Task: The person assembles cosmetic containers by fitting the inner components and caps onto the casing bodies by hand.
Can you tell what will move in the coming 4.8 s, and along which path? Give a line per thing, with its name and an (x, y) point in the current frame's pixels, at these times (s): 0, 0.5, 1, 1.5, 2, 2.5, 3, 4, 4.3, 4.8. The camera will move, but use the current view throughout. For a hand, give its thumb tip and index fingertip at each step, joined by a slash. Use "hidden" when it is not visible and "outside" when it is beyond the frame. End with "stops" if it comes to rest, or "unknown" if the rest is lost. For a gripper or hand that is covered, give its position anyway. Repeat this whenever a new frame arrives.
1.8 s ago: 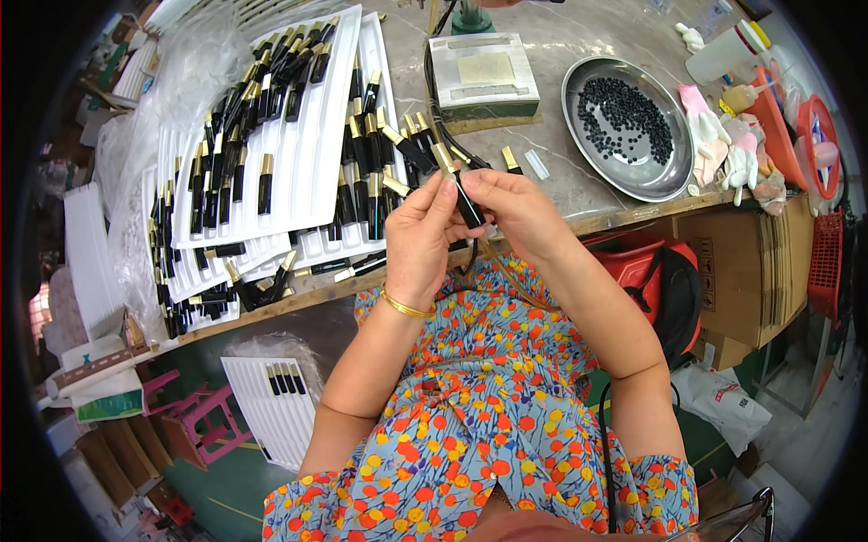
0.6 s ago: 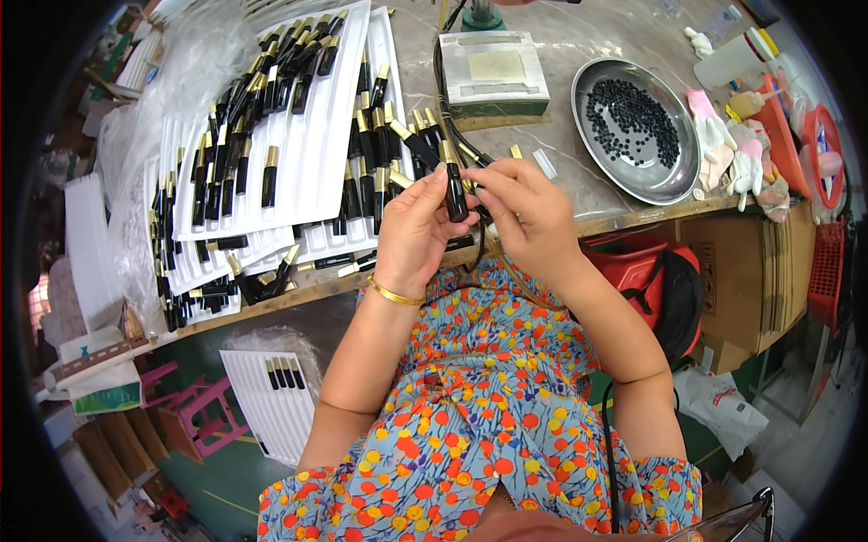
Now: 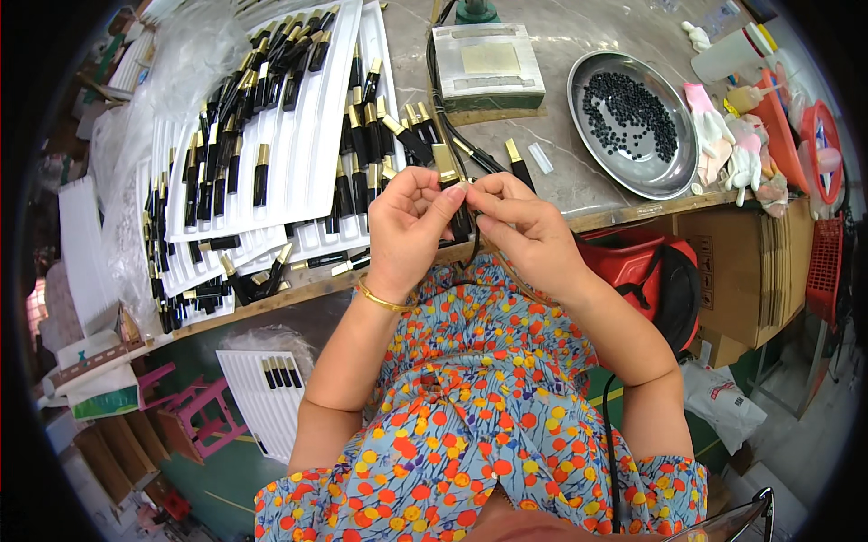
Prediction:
black cosmetic tube with gold top: (453, 196) (459, 243) (454, 179) (460, 191) (458, 199) (467, 204) (463, 207) (479, 244) stops
left hand: (456, 187)/(451, 184) (462, 215)/(473, 236) (451, 179)/(456, 168) (448, 182)/(468, 173) (453, 191)/(473, 183) (457, 193)/(481, 190) (445, 193)/(476, 196) (475, 248)/(492, 238) (476, 245)/(491, 237) (483, 251)/(496, 238)
right hand: (485, 224)/(465, 193) (515, 250)/(480, 230) (505, 199)/(473, 181) (480, 169)/(446, 200) (476, 194)/(455, 219) (482, 210)/(457, 221) (498, 196)/(456, 195) (486, 258)/(468, 243) stops

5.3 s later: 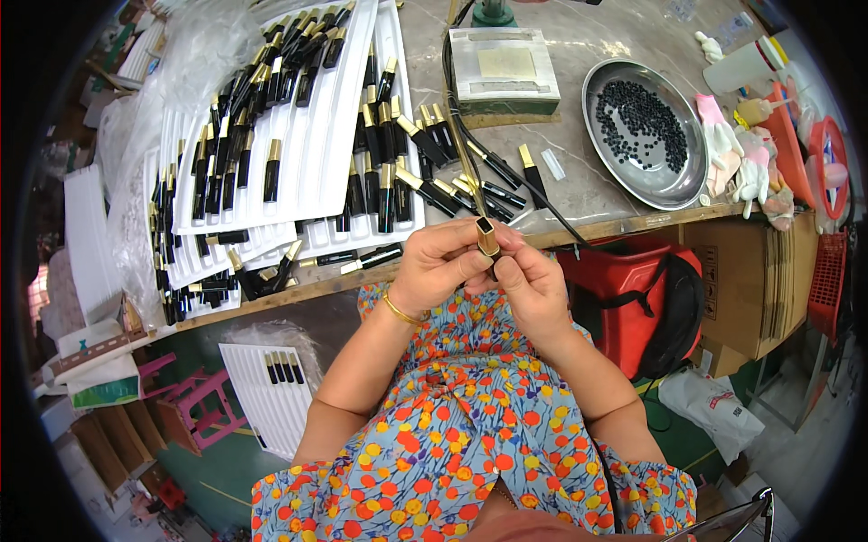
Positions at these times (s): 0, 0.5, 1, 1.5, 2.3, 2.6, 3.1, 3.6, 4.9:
black cosmetic tube with gold top: (488, 244) (485, 240) (481, 221) (473, 217) (480, 231) (483, 234) (486, 232) (476, 222) (471, 221)
left hand: (489, 254)/(503, 242) (476, 244)/(496, 232) (466, 206)/(489, 209) (458, 202)/(485, 203) (477, 228)/(496, 220) (481, 237)/(498, 219) (482, 234)/(498, 221) (468, 210)/(485, 208) (461, 210)/(481, 211)
right hand: (503, 262)/(479, 248) (496, 261)/(471, 252) (502, 232)/(471, 234) (504, 225)/(467, 230) (494, 243)/(470, 237) (496, 243)/(473, 243) (501, 231)/(475, 236) (496, 230)/(471, 237) (493, 223)/(465, 237)

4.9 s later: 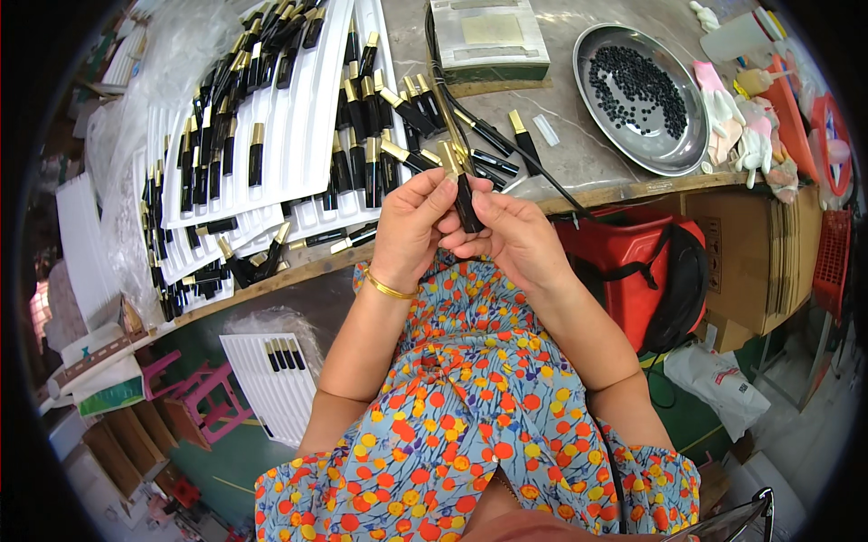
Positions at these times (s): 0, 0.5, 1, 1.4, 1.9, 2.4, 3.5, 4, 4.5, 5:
black cosmetic tube with gold top: (461, 191) (460, 186) (460, 184) (475, 221) (481, 244) (463, 220) (474, 219) (464, 185) (461, 159) (461, 152)
left hand: (450, 179)/(472, 180) (440, 172)/(469, 176) (443, 171)/(471, 171) (464, 219)/(484, 212) (479, 259)/(491, 242) (458, 217)/(477, 202) (470, 216)/(481, 198) (456, 186)/(466, 170) (452, 156)/(461, 140) (443, 141)/(472, 135)
right hand: (484, 192)/(456, 208) (490, 189)/(455, 191) (484, 194)/(453, 205) (483, 238)/(463, 225) (490, 264)/(471, 252) (484, 233)/(459, 234) (494, 211)/(466, 229) (488, 196)/(492, 184) (489, 174)/(494, 162) (510, 153)/(506, 144)

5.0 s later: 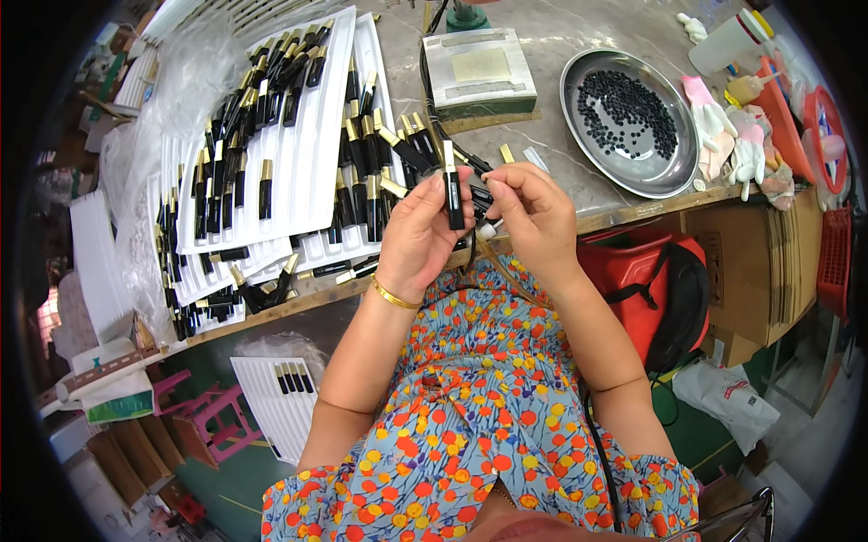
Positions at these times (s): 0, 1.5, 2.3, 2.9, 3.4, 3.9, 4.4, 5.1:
black cosmetic tube with gold top: (453, 188) (448, 202) (456, 204) (459, 207) (457, 203) (453, 202) (458, 206) (457, 215)
left hand: (435, 179)/(463, 171) (431, 195)/(462, 184) (440, 198)/(463, 191) (452, 200)/(457, 194) (446, 198)/(461, 187) (440, 197)/(461, 182) (444, 199)/(466, 183) (450, 216)/(461, 198)
right hand: (497, 188)/(493, 179) (470, 205)/(468, 193) (474, 204)/(472, 193) (483, 215)/(475, 198) (505, 186)/(504, 177) (485, 209)/(487, 205) (468, 213)/(474, 210) (469, 221)/(473, 224)

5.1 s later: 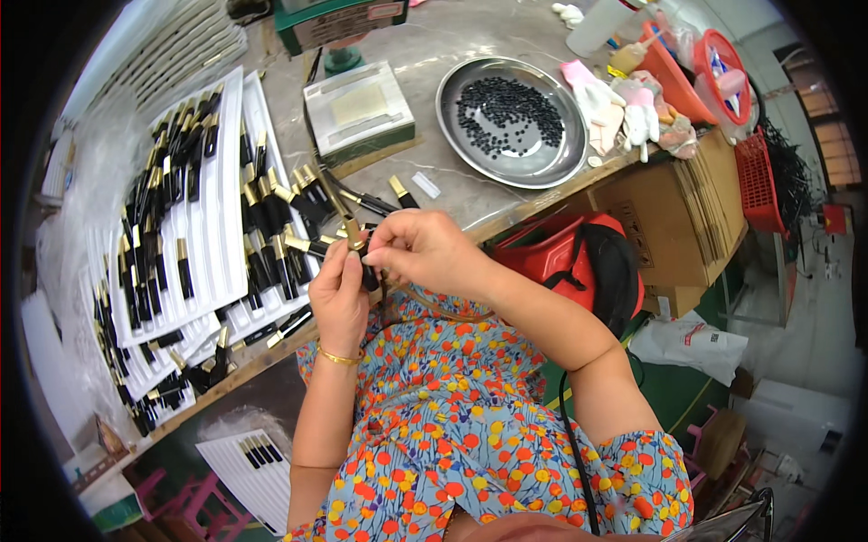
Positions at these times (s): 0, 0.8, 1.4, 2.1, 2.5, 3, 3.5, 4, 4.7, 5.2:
black cosmetic tube with gold top: (361, 253) (350, 269) (343, 259) (353, 247) (356, 249) (365, 262) (364, 260) (363, 259) (374, 280) (375, 276)
left hand: (355, 256)/(362, 236) (349, 276)/(349, 256) (334, 257)/(332, 230) (337, 243)/(353, 243) (340, 245)/(359, 238) (349, 253)/(370, 248) (353, 249)/(378, 241) (345, 246)/(373, 238) (377, 285)/(385, 261) (379, 292)/(388, 270)
right hand: (372, 256)/(377, 258) (367, 266)/(377, 256) (358, 253)/(343, 256) (369, 224)/(341, 254) (370, 232)/(346, 252) (373, 246)/(351, 262) (378, 248)/(358, 266) (388, 235)/(355, 249) (393, 286)/(372, 278) (397, 292)/(378, 277)

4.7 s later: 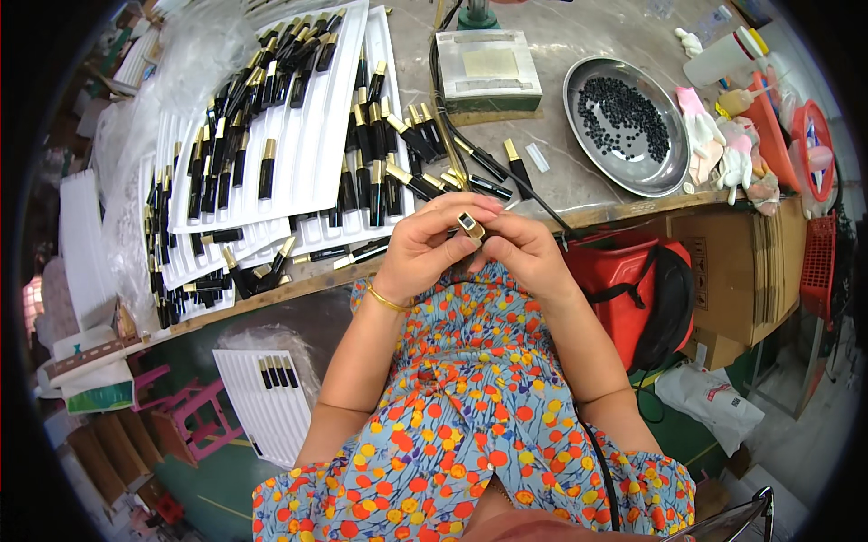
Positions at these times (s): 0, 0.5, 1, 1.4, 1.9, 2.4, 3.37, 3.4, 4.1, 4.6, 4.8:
black cosmetic tube with gold top: (472, 230) (475, 227) (467, 191) (474, 177) (477, 176) (453, 148) (404, 90) (406, 90) (414, 87) (419, 84) (422, 85)
left hand: (476, 235)/(491, 214) (478, 242)/(491, 225) (464, 189)/(478, 177) (465, 169)/(482, 161) (466, 165)/(491, 159) (439, 135)/(465, 130) (384, 85)/(414, 72) (385, 85)/(414, 72) (397, 85)/(422, 74) (406, 86)/(418, 78) (409, 89)/(419, 80)
right hand: (488, 242)/(468, 229) (491, 248)/(475, 229) (492, 202)/(498, 193) (497, 182)/(504, 178) (613, 145)/(618, 134) (539, 138)/(541, 134) (437, 89)/(433, 84) (438, 90)/(433, 85) (426, 102)/(426, 94) (429, 101)/(429, 94) (431, 106)/(434, 101)

